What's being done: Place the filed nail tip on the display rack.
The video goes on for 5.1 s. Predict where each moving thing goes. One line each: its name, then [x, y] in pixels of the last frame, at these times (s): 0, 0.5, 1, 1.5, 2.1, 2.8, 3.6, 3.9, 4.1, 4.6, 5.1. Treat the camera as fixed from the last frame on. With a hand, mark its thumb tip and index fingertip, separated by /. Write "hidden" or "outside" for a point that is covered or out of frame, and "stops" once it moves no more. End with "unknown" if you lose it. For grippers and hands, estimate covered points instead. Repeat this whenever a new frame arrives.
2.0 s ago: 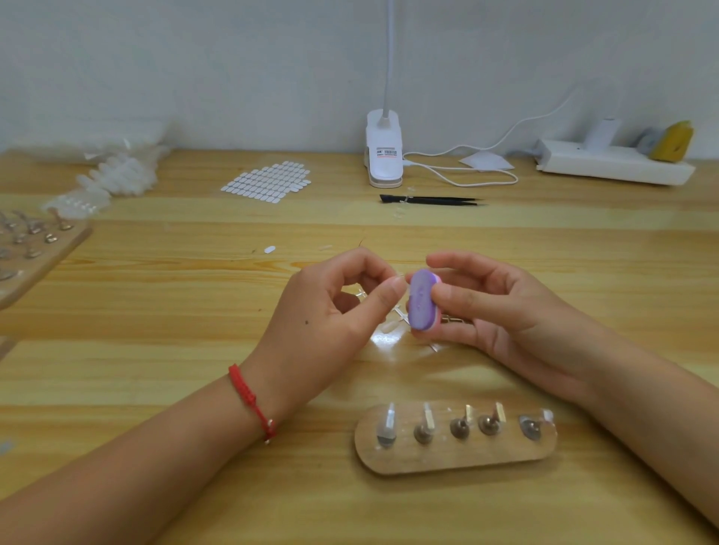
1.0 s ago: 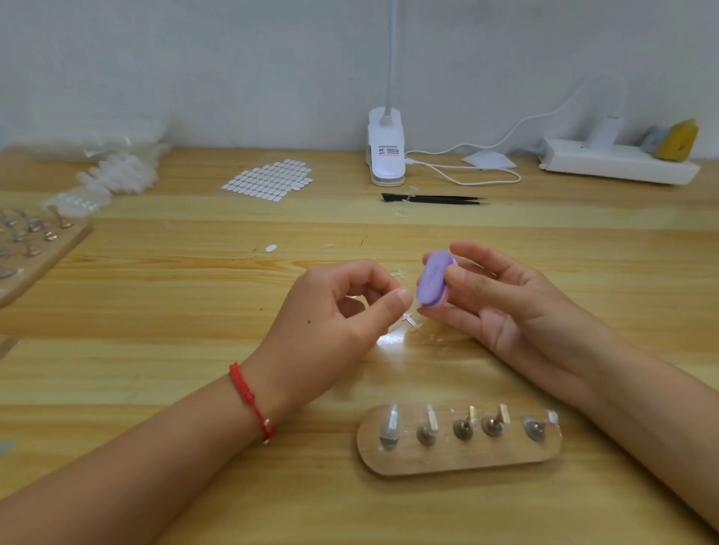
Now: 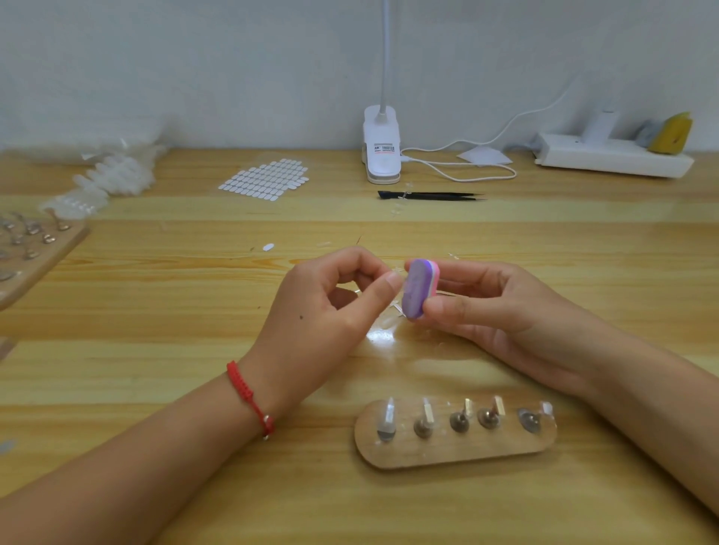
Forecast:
purple and pink nail buffer: [420, 289] [417, 293] [418, 293] [416, 295] [417, 285] [414, 290] [421, 278] [429, 263] [409, 292] [410, 294] [421, 273]
clear nail tip: [401, 275] [393, 269] [396, 272] [397, 269] [391, 268] [407, 272] [402, 285] [408, 289] [396, 270] [398, 272] [398, 279]
right hand: [426, 313]/[396, 279] [432, 310]/[405, 261] [436, 313]/[404, 266] [431, 314]/[400, 270] [424, 304]/[403, 260] [420, 312]/[401, 263] [427, 300]/[409, 254] [435, 288]/[417, 246] [413, 317]/[396, 262] [419, 309]/[393, 264] [431, 290]/[407, 249]

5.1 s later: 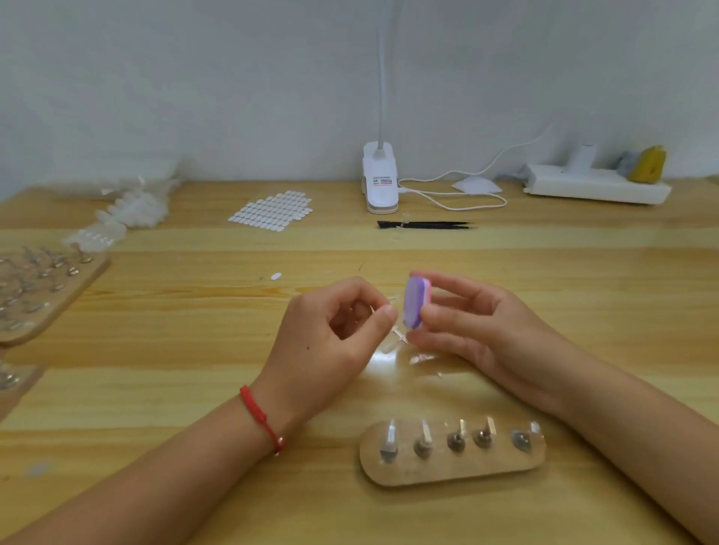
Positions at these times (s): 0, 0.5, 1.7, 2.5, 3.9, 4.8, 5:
purple and pink nail buffer: [417, 302] [409, 307] [399, 308] [412, 307] [404, 315] [401, 320] [415, 297]
clear nail tip: [397, 308] [399, 305] [391, 294] [400, 295] [391, 292] [392, 295] [403, 302]
left hand: [397, 308]/[391, 324] [396, 304]/[391, 318] [392, 294]/[389, 309] [399, 293]/[393, 310] [393, 292]/[390, 308] [402, 300]/[389, 319] [406, 302]/[391, 319]
right hand: [426, 318]/[404, 280] [415, 324]/[400, 278] [405, 316]/[390, 281] [423, 322]/[401, 284] [413, 329]/[394, 283] [406, 340]/[389, 299] [414, 316]/[404, 276]

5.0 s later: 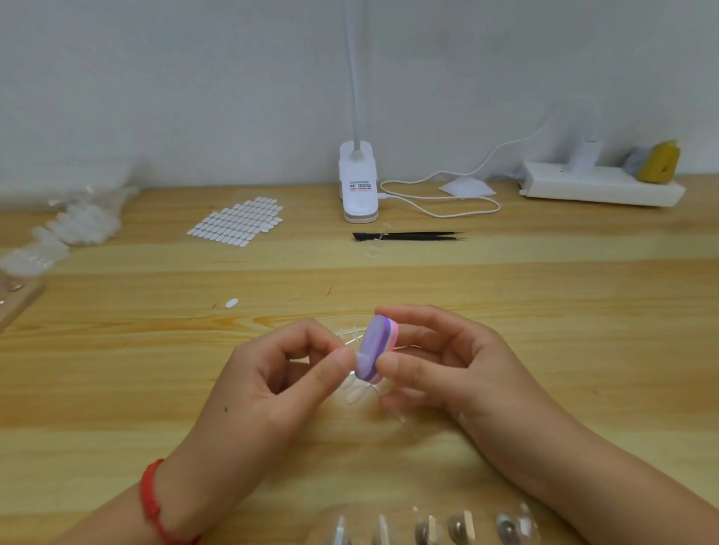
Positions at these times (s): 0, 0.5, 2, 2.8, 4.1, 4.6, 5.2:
purple and pink nail buffer: [376, 348] [360, 371] [368, 366] [361, 401] [361, 377] stops
clear nail tip: [359, 357] [351, 347] [354, 350] [349, 353] [352, 362] [352, 370] [353, 364]
left hand: [359, 362]/[347, 376] [351, 351]/[352, 371] [351, 348]/[351, 373] [344, 345]/[345, 372] [360, 348]/[353, 369] [356, 356]/[356, 377] [354, 354]/[351, 372]
right hand: [372, 377]/[365, 319] [354, 420]/[352, 340] [369, 402]/[358, 338] [365, 422]/[332, 365] [367, 407]/[367, 353] [374, 397]/[363, 351] [365, 405]/[362, 351]

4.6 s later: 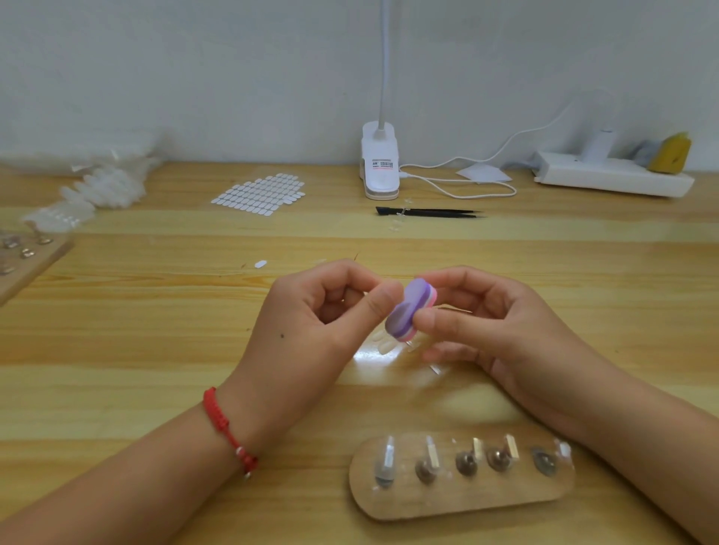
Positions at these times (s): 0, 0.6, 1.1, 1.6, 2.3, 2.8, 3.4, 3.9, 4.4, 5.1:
purple and pink nail buffer: [410, 309] [409, 312] [424, 288] [426, 282] [419, 292] [411, 306] [469, 303] [475, 307] [478, 307] [513, 291]
clear nail tip: [400, 305] [400, 302] [397, 300] [396, 295] [396, 295] [390, 286] [415, 288] [426, 321] [424, 304] [363, 259]
left hand: [406, 289]/[403, 313] [404, 288]/[396, 310] [399, 286]/[394, 306] [408, 278]/[391, 303] [397, 277]/[398, 302] [392, 273]/[390, 292] [417, 286]/[424, 291] [455, 350]/[427, 351] [444, 331]/[433, 295] [398, 301]/[380, 260]
right hand: [421, 329]/[408, 291] [414, 334]/[407, 290] [425, 315]/[418, 276] [437, 307]/[412, 273] [429, 311]/[407, 277] [420, 327]/[402, 287] [435, 314]/[424, 303] [414, 299]/[420, 332] [416, 309]/[442, 346] [484, 243]/[473, 254]

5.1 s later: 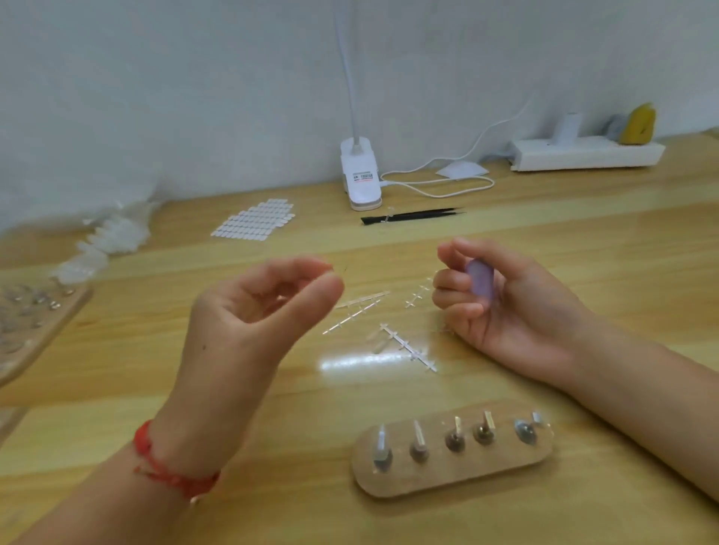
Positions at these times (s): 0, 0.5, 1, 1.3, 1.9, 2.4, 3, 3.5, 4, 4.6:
purple and pink nail buffer: [481, 281] [533, 266] [524, 268] [523, 269] [520, 269] [518, 270] [517, 271] [508, 282] [452, 319] [468, 294]
clear nail tip: [338, 273] [436, 435] [443, 433] [455, 431] stops
clear nail tip: [381, 345] [381, 345] [381, 345] [381, 345] [381, 345] [381, 345] [381, 345] [390, 318] [373, 300] [380, 289]
clear plastic nail tip sprue: [409, 348] [409, 348] [409, 348] [409, 348] [409, 348] [409, 348] [409, 348] [423, 315] [394, 319] [412, 306]
left hand: [358, 307]/[345, 273] [469, 472]/[452, 421] [475, 465]/[456, 412] [490, 458]/[472, 414] [489, 453]/[467, 407] [490, 457]/[469, 408] [395, 352]/[381, 326] [396, 327]/[390, 321] [380, 302]/[381, 285] [377, 311]/[357, 269]
right hand: [451, 241]/[441, 253] [493, 225]/[489, 235] [486, 229]/[478, 241] [482, 231]/[474, 242] [479, 233]/[473, 244] [479, 235]/[472, 245] [486, 229]/[472, 243] [471, 239]/[464, 250] [381, 328]/[387, 332] [396, 306]/[403, 308]

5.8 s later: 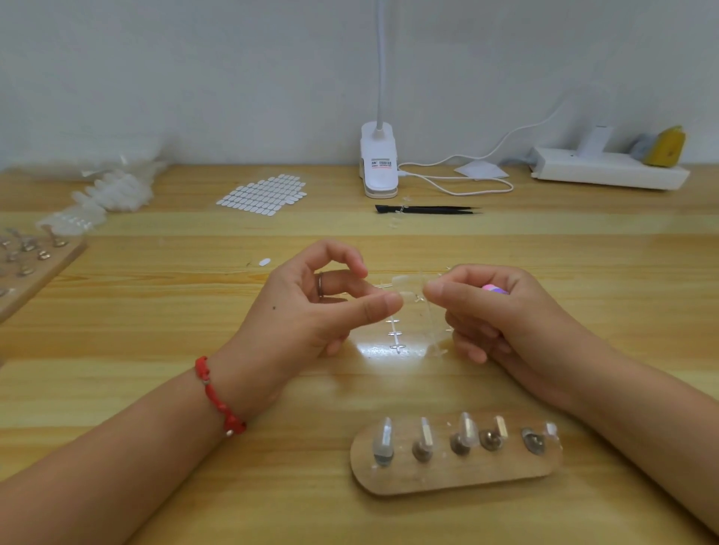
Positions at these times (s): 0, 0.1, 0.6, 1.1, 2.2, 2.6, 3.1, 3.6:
purple and pink nail buffer: [494, 292] [489, 292] [473, 292] [411, 305] [458, 297] [441, 289] [416, 301] [418, 299]
clear nail tip: [402, 284] [401, 283] [395, 288] [393, 289] [408, 290] [394, 285] [405, 308] [402, 300]
clear plastic nail tip sprue: [428, 303] [426, 303] [382, 338] stops
left hand: [409, 308]/[367, 276] [405, 299]/[358, 290] [411, 295]/[356, 294] [388, 292]/[347, 292] [412, 293]/[410, 288] [392, 285]/[390, 295] [411, 299]/[400, 314] [397, 295]/[399, 310]
right hand: [410, 307]/[442, 314] [420, 296]/[437, 308] [479, 278]/[431, 272] [426, 296]/[393, 267] [410, 296]/[408, 304] [441, 278]/[404, 268] [431, 301]/[404, 276] [430, 308]/[411, 278]

